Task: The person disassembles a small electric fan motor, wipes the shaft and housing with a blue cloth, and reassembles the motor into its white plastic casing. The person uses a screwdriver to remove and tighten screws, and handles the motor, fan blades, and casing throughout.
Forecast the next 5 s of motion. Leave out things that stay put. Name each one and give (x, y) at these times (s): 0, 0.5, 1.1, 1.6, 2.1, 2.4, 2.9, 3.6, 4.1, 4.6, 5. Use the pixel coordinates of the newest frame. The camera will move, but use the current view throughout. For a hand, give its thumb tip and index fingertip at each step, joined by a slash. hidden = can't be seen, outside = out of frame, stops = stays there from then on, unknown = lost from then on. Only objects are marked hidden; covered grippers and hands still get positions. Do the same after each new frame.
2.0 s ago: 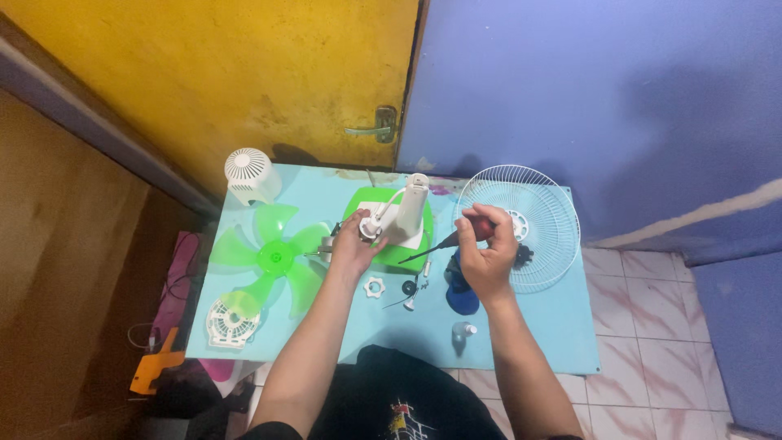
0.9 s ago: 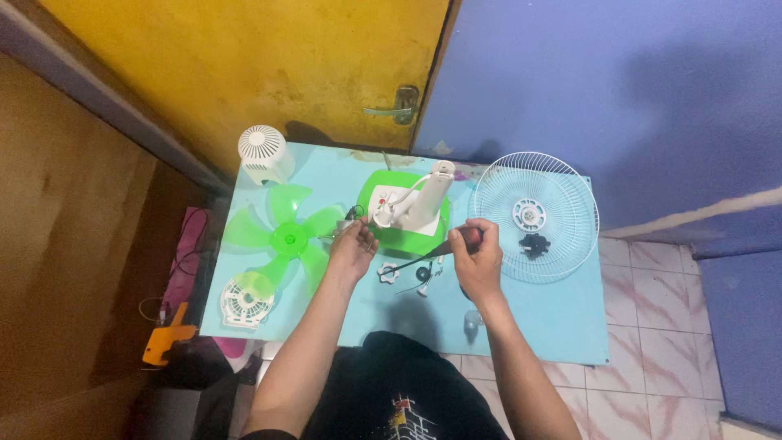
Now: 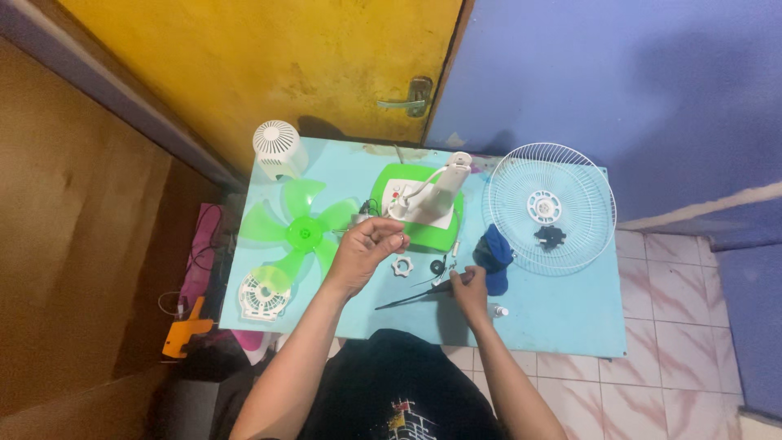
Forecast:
white plastic motor pivot bracket: (398, 209) (398, 209) (398, 209) (398, 209) (398, 209) (398, 209) (398, 209) (387, 180) stops
small metal screw: hidden hidden (400, 266) (386, 267) (374, 263) (378, 259) (377, 259) stops
left hand: (398, 239)/(401, 228) (372, 240)/(375, 238) (394, 265)/(399, 266) (358, 265)/(362, 263) (356, 265)/(357, 266) (355, 255)/(354, 254) (356, 248)/(368, 213) (360, 214)/(363, 206) stops
right hand: (453, 274)/(467, 270) (446, 280)/(465, 268) (399, 274)/(399, 260) (384, 271)/(386, 265) (373, 263)/(373, 259) (377, 259)/(377, 255) (388, 263)/(389, 260) (377, 263)/(376, 259) stops

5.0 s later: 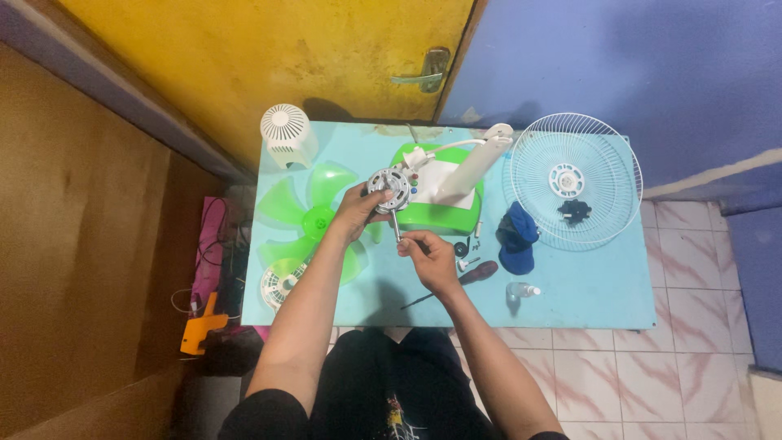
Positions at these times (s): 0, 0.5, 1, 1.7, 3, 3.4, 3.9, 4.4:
metal fan motor with shaft: (389, 191) (389, 191) (390, 190) (391, 194) (395, 214) (392, 218) (398, 225) (414, 239)
white plastic motor pivot bracket: (417, 159) (417, 159) (418, 159) (411, 162) (435, 199) stops
small metal screw: (402, 240) (402, 239) (402, 240) (416, 245) (472, 246) (467, 253) (467, 247) (465, 244)
left hand: (388, 193)/(391, 184) (389, 193)/(392, 185) (389, 193)/(391, 185) (397, 201)/(385, 188) (390, 231)/(396, 197) (390, 234)/(396, 202) (401, 241)/(400, 209) (417, 254)/(417, 220)
right hand: (406, 241)/(403, 237) (406, 240)/(403, 236) (405, 239)/(402, 236) (419, 245)/(418, 241) (474, 247)/(476, 243) (469, 254)/(470, 251) (468, 248)/(470, 245) (465, 246)/(467, 244)

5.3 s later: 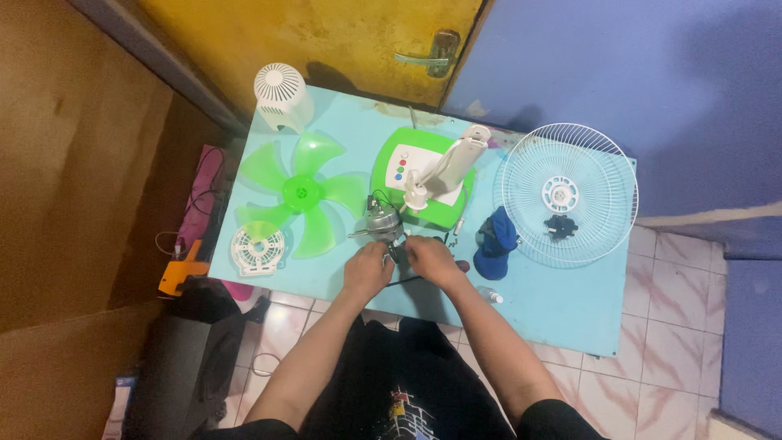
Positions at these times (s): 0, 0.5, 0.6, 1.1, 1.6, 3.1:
white plastic ring nut: (401, 238) (401, 238) (401, 238) (425, 241) stops
left hand: (388, 260)/(384, 251) (401, 258)/(399, 243) (409, 257)/(402, 241) (416, 257)/(414, 244) (417, 251)/(418, 258) (462, 250)/(457, 242)
right hand: (412, 254)/(410, 250) (426, 256)/(425, 252) (427, 255)/(423, 251) (429, 261)/(429, 254) (428, 256)/(428, 250) (488, 259)/(486, 252)

